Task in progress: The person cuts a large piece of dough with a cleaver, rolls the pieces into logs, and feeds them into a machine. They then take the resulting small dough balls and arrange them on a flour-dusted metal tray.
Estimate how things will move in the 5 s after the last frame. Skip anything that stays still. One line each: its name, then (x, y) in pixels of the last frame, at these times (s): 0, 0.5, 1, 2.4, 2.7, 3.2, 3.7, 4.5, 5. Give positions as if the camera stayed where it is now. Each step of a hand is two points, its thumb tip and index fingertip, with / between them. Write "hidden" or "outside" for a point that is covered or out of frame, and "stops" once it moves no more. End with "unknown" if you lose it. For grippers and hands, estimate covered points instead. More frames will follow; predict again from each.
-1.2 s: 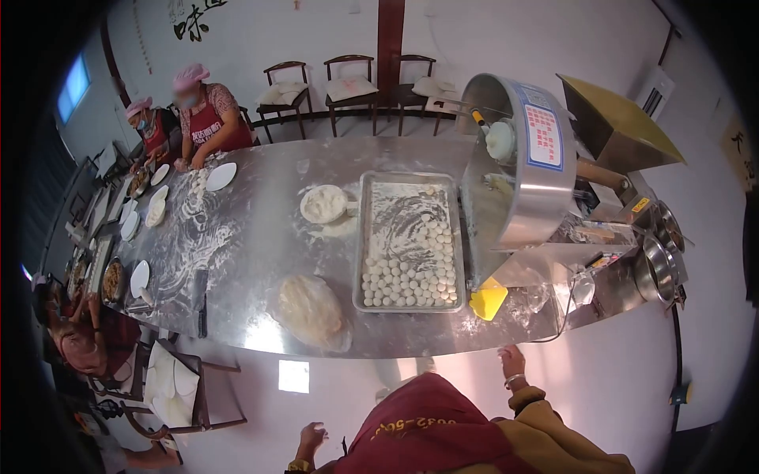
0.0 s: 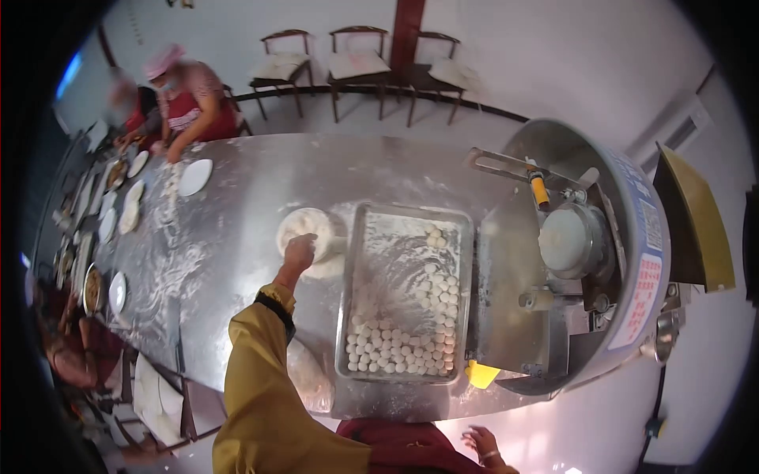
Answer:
batch of small floured dough balls: (406, 344) (406, 344) (427, 333) (405, 345) stops
left hand: (311, 247)/(315, 238) (323, 234)/(324, 227) (444, 268)/(448, 258) (396, 420)/(405, 410) (411, 440)/(422, 437) (426, 413)/(424, 403) (432, 411)/(433, 402) (435, 414)/(435, 404) (423, 434)/(427, 428)
right hand: (471, 432)/(469, 427) (440, 385)/(433, 378) (457, 439)/(459, 434) (483, 433)/(480, 427) (440, 462)/(441, 459) (445, 449)/(450, 444) (438, 430)/(441, 428) (411, 425)/(411, 422) (444, 460)/(441, 456)

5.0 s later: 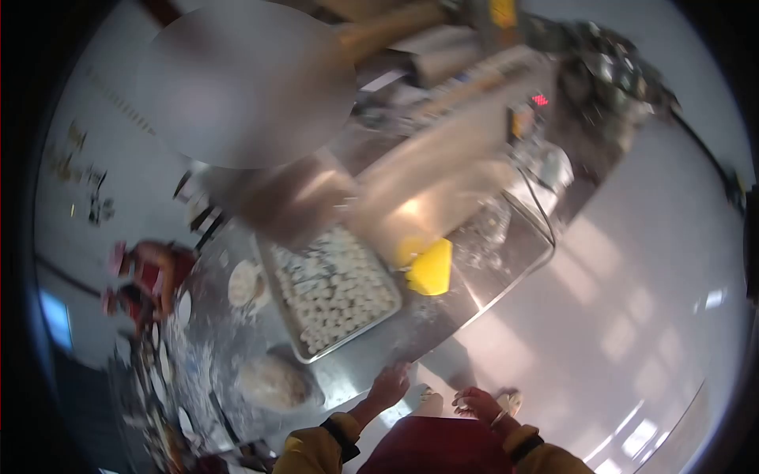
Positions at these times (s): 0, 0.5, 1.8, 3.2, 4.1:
left hand: (405, 378)/(407, 370) (293, 432)/(294, 423) (249, 280)/(248, 270) (292, 326)/(287, 314) (390, 415)/(384, 411)
right hand: (463, 399)/(459, 396) (308, 336)/(314, 323) (473, 413)/(477, 404) (544, 194)/(547, 186) (531, 114)/(518, 65)

